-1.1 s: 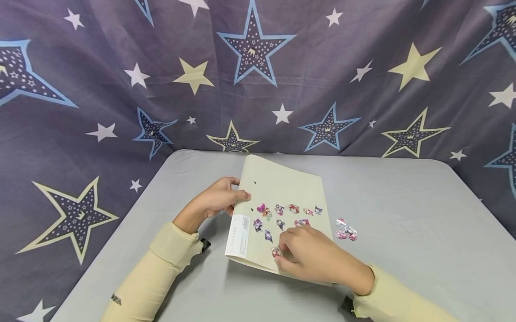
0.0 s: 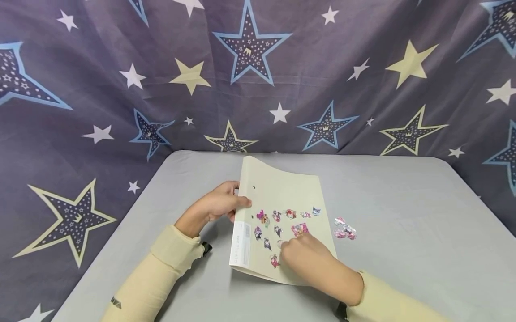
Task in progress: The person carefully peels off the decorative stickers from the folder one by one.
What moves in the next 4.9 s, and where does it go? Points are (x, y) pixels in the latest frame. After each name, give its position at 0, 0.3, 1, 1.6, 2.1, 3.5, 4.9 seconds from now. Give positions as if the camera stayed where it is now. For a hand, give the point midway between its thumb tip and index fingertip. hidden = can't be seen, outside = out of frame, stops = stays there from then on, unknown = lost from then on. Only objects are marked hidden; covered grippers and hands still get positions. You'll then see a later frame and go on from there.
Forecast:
left hand: (247, 198) (244, 199) (240, 206) stops
right hand: (284, 258) (279, 266) (265, 263) stops

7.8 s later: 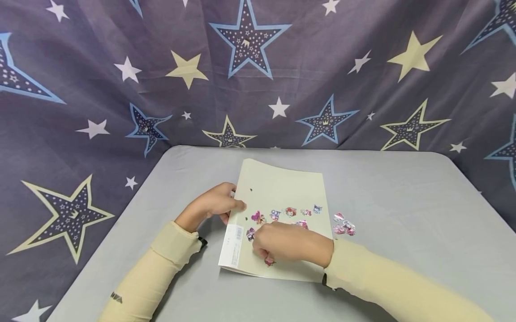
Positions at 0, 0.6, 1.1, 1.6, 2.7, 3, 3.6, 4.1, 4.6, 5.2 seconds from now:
right hand: (265, 254) (264, 253) (254, 251) (254, 250) (263, 250) (265, 250) (265, 247) (264, 251) stops

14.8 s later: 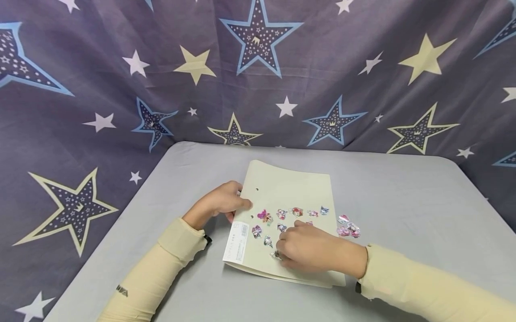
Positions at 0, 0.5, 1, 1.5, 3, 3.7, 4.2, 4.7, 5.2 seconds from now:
small pink cartoon sticker: (278, 256) hidden hidden hidden hidden hidden (347, 211) stops
right hand: (278, 257) (277, 244) (274, 249) (276, 248) (294, 220) (343, 196) (346, 212) (323, 207) (280, 229)

